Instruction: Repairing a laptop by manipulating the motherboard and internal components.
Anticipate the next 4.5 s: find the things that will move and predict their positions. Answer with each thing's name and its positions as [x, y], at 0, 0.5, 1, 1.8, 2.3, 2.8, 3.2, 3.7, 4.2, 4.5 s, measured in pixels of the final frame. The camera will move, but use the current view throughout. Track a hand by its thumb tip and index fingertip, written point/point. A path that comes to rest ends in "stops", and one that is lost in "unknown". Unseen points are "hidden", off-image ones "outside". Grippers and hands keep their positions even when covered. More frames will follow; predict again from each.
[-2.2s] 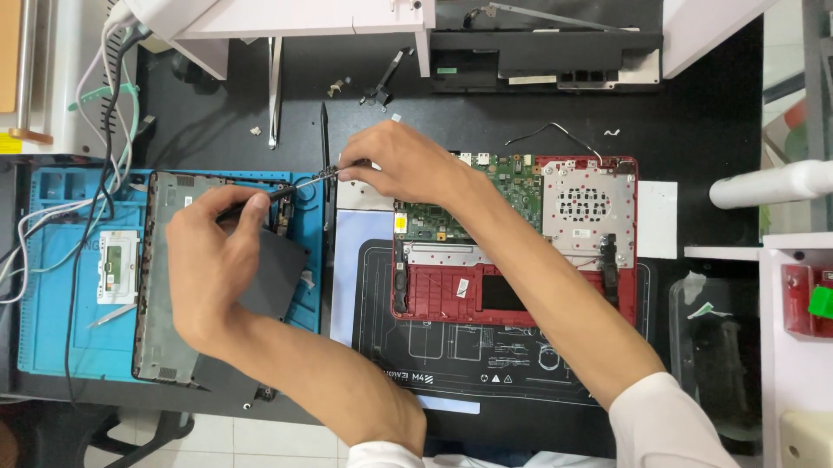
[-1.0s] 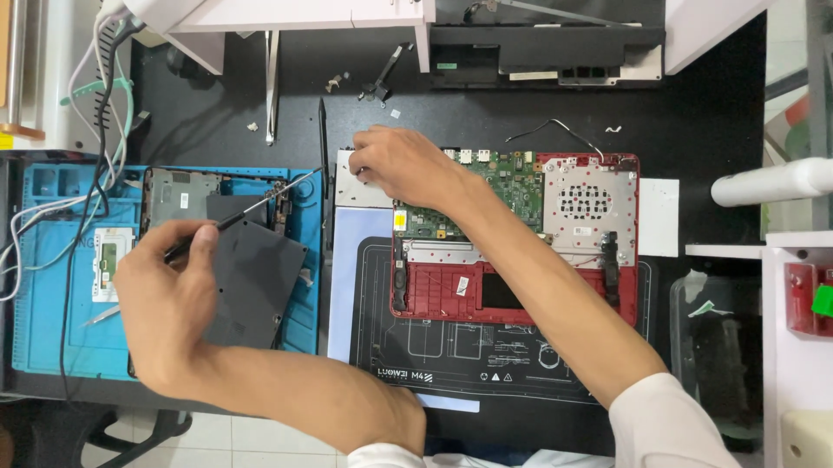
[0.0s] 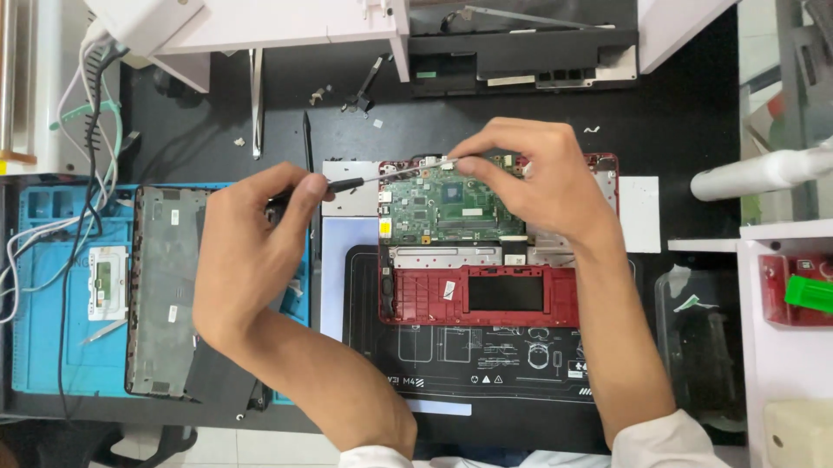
black-handled screwdriver: [361, 182] [473, 187] [491, 184] [485, 186] [479, 188] [489, 193] [503, 193] [507, 188] stops
left hand: [318, 181]/[319, 193] [439, 194]/[427, 184] [455, 193]/[444, 172] [448, 191]/[437, 177] [441, 184]/[426, 190] [445, 183]/[433, 193] [461, 185]/[442, 200] [468, 189]/[454, 182] [469, 190]/[455, 178] [474, 188]/[463, 176]
right hand: [462, 166]/[458, 152] [554, 189]/[552, 167] [561, 196]/[569, 175] [555, 201]/[569, 179] [554, 201]/[564, 174] [559, 198]/[572, 169] [560, 196]/[582, 165] [560, 200]/[585, 166] [559, 203]/[575, 168] [557, 200]/[577, 170]

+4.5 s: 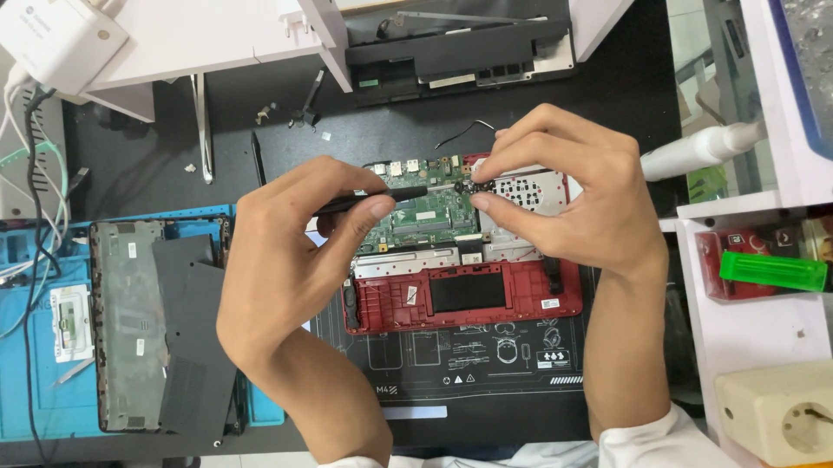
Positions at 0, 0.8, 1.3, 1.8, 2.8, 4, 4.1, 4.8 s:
left hand: [388, 200]/[377, 188] [385, 199]/[376, 185] [384, 199]/[374, 182] [375, 202]/[368, 184] [380, 198]/[367, 191] [377, 190]/[368, 213] [377, 189]/[366, 215] [396, 194]/[373, 221]
right hand: [478, 200]/[488, 170] [474, 194]/[480, 174] [472, 187]/[477, 171] [503, 183]/[512, 182] [479, 179]/[489, 166] [473, 205]/[475, 175] [473, 205]/[475, 175] [470, 205]/[467, 193]

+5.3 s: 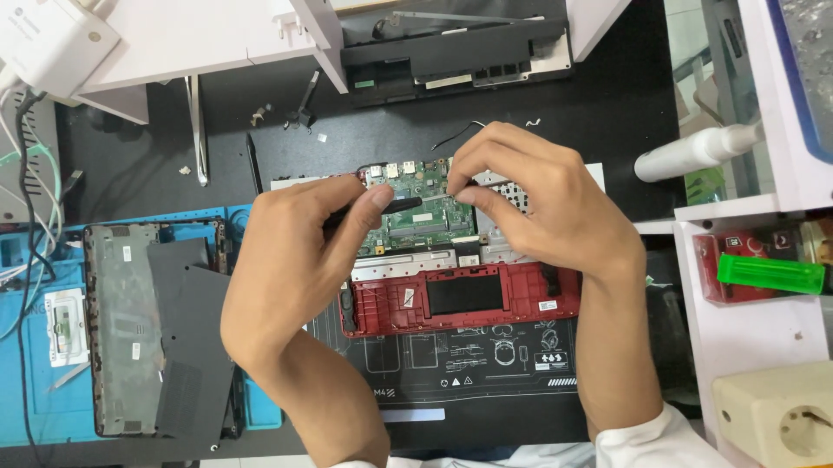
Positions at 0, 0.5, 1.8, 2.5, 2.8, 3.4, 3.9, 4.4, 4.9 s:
black-handled screwdriver: [420, 202] [358, 177] [368, 184] [365, 186] [368, 188] [329, 180] [331, 181] [326, 180] [316, 180]
left hand: [386, 192]/[356, 220] [323, 187]/[303, 182] [333, 200]/[316, 183] [327, 206]/[318, 180] [330, 198]/[323, 180] [290, 191]/[276, 179] [294, 190]/[279, 175] [286, 190]/[272, 178] [279, 190]/[263, 177]
right hand: [466, 197]/[460, 188] [521, 143]/[524, 129] [499, 163]/[496, 148] [493, 166]/[484, 151] [492, 173]/[482, 153] [469, 232]/[453, 130] [465, 233]/[453, 138] [435, 232]/[422, 145] [391, 250]/[378, 187]

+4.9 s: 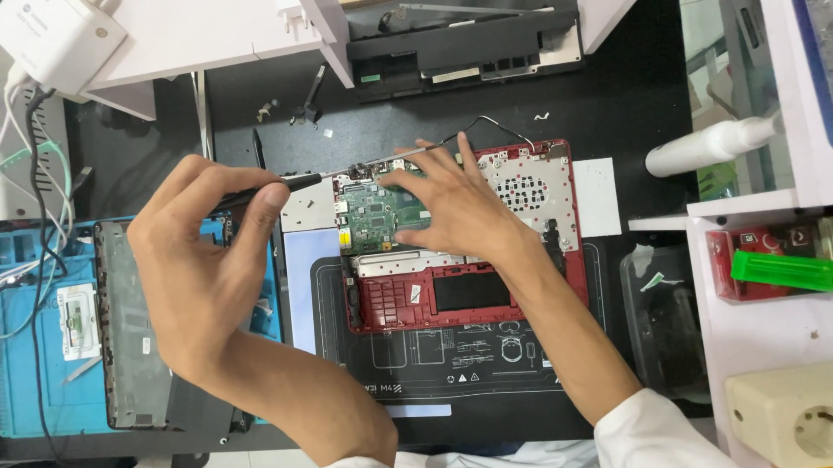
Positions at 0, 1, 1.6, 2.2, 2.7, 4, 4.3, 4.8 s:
black-handled screwdriver: [320, 178] [299, 194] [312, 201] [334, 209] [273, 252] [309, 256] stops
left hand: [283, 188]/[267, 175] [251, 203]/[240, 196] [275, 204]/[262, 189] [304, 205]/[296, 201] [255, 252]/[240, 253] [270, 268]/[290, 240] [296, 264]/[276, 243] [265, 267]/[276, 246]
right hand: [398, 247]/[385, 183] [397, 248]/[392, 172] [436, 194]/[432, 177] [391, 211]/[387, 195] [385, 254]/[370, 185] [383, 257]/[372, 182] [384, 258]/[372, 183] [357, 256]/[350, 197]

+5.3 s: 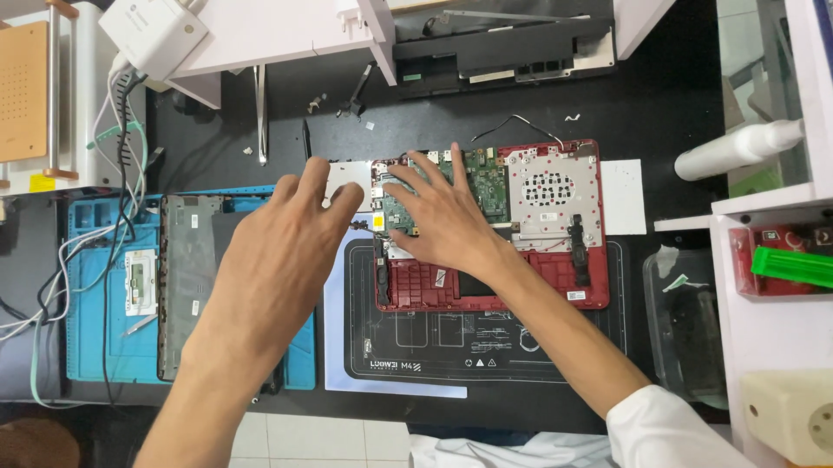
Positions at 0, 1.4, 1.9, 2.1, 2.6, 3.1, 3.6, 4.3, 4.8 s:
black-handled screwdriver: [353, 225] [324, 215] [345, 202] [356, 192] [359, 197] [362, 210] [367, 214] [357, 215] [355, 214]
left hand: [316, 230]/[336, 197] [304, 218]/[285, 214] [368, 232]/[357, 235] [379, 228]/[357, 230] [384, 233]/[364, 238] [392, 244]/[370, 249] [395, 246]/[372, 254] [397, 246]/[381, 244] [395, 245]/[379, 244]
right hand: [393, 237]/[389, 185] [390, 234]/[385, 187] [476, 233]/[474, 135] [487, 248]/[477, 138] [491, 241]/[469, 145] [491, 238]/[471, 146] stops

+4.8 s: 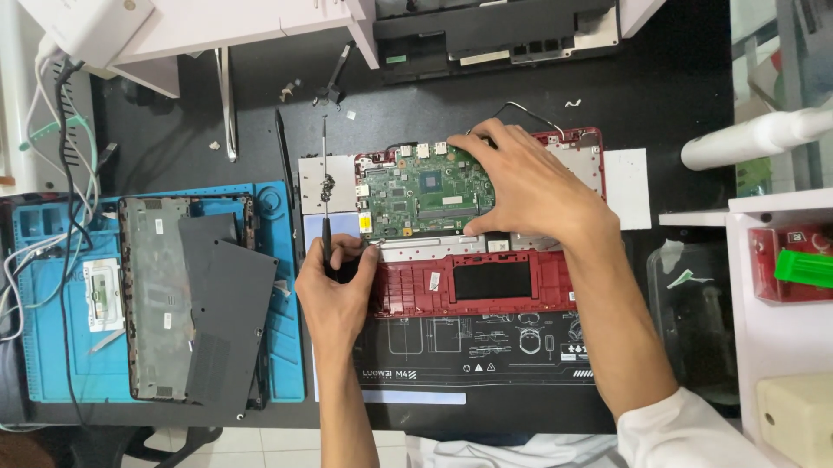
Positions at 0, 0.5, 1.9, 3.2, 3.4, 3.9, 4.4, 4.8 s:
black-handled screwdriver: [325, 218] [324, 218] [330, 207] [336, 206] [336, 204] [334, 207] [332, 207] [338, 202]
right hand: [477, 239]/[456, 138] [477, 242]/[458, 140] [399, 217]/[386, 173] [382, 238]/[378, 220] [384, 238]/[379, 222] [382, 239]/[381, 227] stops

